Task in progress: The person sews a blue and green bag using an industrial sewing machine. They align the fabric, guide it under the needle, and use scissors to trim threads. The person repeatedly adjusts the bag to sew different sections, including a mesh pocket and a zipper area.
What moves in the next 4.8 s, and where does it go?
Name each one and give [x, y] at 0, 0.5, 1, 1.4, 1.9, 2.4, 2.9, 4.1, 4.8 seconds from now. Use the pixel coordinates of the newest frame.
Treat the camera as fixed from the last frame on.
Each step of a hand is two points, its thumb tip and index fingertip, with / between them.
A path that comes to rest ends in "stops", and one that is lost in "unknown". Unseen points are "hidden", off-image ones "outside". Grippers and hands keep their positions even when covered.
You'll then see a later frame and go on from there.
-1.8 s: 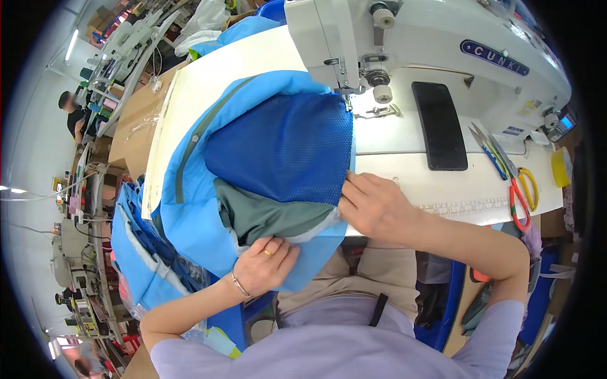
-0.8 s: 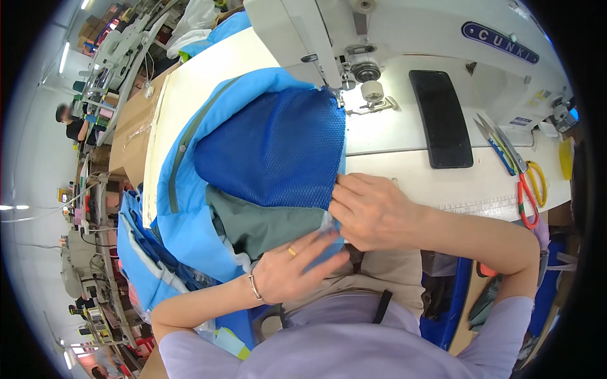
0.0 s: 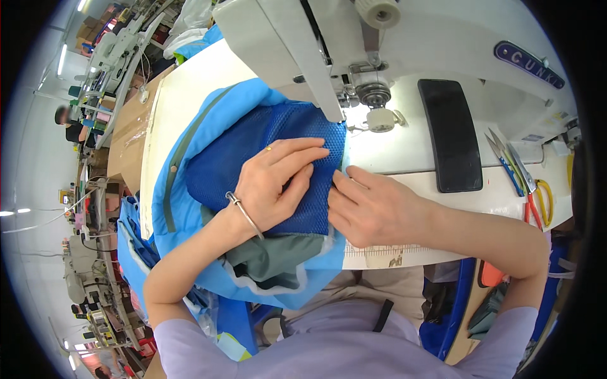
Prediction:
left hand: [303, 172]/[326, 156] [312, 174]/[326, 162] [330, 173]/[322, 165] [337, 209]/[326, 190] [317, 214]/[298, 212] [307, 200]/[296, 197] [323, 184]/[313, 176] [334, 187]/[326, 189] [325, 182]/[341, 156]
right hand: [345, 213]/[350, 204] [358, 223]/[360, 212] [359, 206]/[356, 194] [367, 202]/[364, 187] [362, 207]/[359, 195] [359, 208]/[347, 192] [361, 196]/[354, 180] [362, 198]/[364, 191] [359, 202]/[352, 188]

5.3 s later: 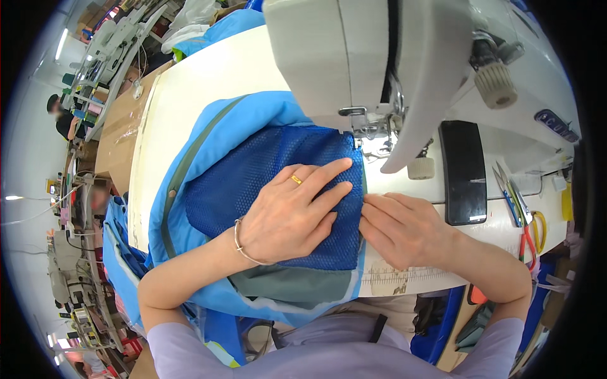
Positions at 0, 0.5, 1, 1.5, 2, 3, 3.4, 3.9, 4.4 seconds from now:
blue and green bag with mesh pocket: [254, 210] [253, 210] [256, 211] [257, 211] [253, 216] [251, 219] [259, 224] [270, 229] [267, 228]
left hand: [326, 217]/[346, 186] [329, 221]/[350, 180] [337, 214]/[352, 175] [337, 196]/[351, 168] [270, 268]/[291, 247] [299, 244]/[312, 201] [306, 207]/[337, 193] [326, 208]/[346, 203] [330, 208]/[353, 202]
right hand: [375, 233]/[367, 217] [378, 235]/[368, 219] [380, 230]/[371, 215] [378, 220]/[369, 203] [378, 202]/[370, 191] [302, 311]/[299, 290] [303, 306]/[307, 306] [308, 326]/[311, 322] [312, 329]/[323, 321]

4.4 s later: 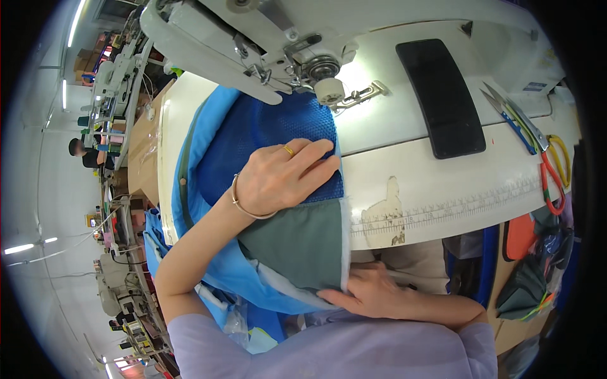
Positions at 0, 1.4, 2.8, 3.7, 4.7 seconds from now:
blue and green bag with mesh pocket: [261, 196] [256, 184] [258, 185] [253, 176] [262, 178]
left hand: [315, 167]/[333, 157] [320, 164]/[315, 164] [317, 175]/[332, 146] [314, 130]/[325, 111] [306, 165]/[307, 151]
right hand: [324, 293]/[336, 285] [358, 196]/[348, 183] [362, 197]/[349, 182] [355, 165]/[342, 141] [357, 203]/[359, 195]

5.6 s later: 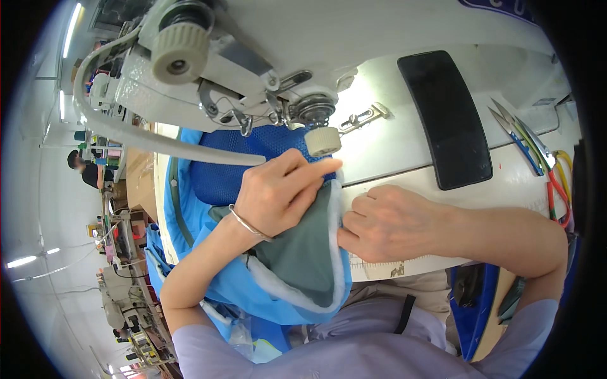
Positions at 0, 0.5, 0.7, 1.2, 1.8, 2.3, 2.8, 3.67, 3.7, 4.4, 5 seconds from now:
blue and green bag with mesh pocket: [256, 213] [255, 211] [254, 210] [256, 212] [258, 212] [257, 211] [252, 208] [249, 202] [247, 202] [245, 184] [246, 192]
left hand: [307, 180]/[330, 161] [300, 177]/[311, 166] [296, 173]/[307, 163] [312, 181]/[323, 167] [311, 178]/[327, 166] [313, 177]/[318, 168] [307, 188]/[315, 174] [308, 191]/[323, 166] [309, 191]/[324, 166] [306, 159]/[323, 139] [328, 197]/[318, 158]
right hand: [362, 235]/[366, 231] [352, 185]/[342, 162] [354, 188]/[343, 165] [350, 232]/[340, 216] [358, 216]/[347, 199] [357, 187]/[348, 169] [365, 187]/[347, 169] [369, 184]/[349, 168] [368, 185]/[350, 168] [367, 173]/[350, 156] [351, 255]/[353, 246]

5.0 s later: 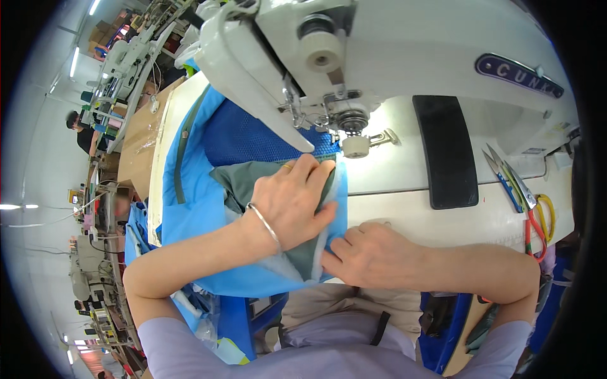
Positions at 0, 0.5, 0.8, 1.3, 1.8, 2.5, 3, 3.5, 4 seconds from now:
blue and green bag with mesh pocket: [254, 185] [242, 197] [243, 211] [235, 216] [258, 194] [251, 187] stops
left hand: [329, 204]/[328, 167] [288, 300]/[280, 286] [298, 319]/[300, 295] [264, 304]/[265, 289] [238, 147]/[221, 132] [317, 181]/[303, 170] [316, 200]/[304, 195] [322, 197]/[320, 189] [316, 190]/[333, 173]
right hand: [340, 261]/[344, 252] [333, 302]/[325, 287] [344, 286]/[331, 272] [316, 311]/[304, 303] [319, 293]/[292, 285] [303, 308]/[288, 292] [351, 220]/[341, 198] [349, 226]/[338, 209] [351, 226]/[342, 213]

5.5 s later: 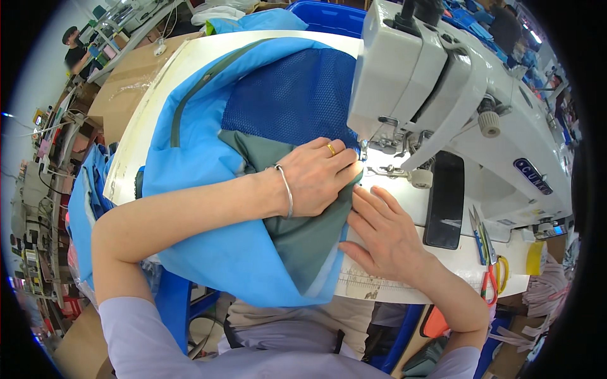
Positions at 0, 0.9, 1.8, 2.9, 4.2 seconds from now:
blue and green bag with mesh pocket: [254, 166] [256, 162] [253, 163] [39, 235] [244, 192]
right hand: [342, 247]/[347, 212] [344, 242]/[347, 206] [345, 240]/[348, 199] outside/[215, 310] [261, 310]/[261, 301]

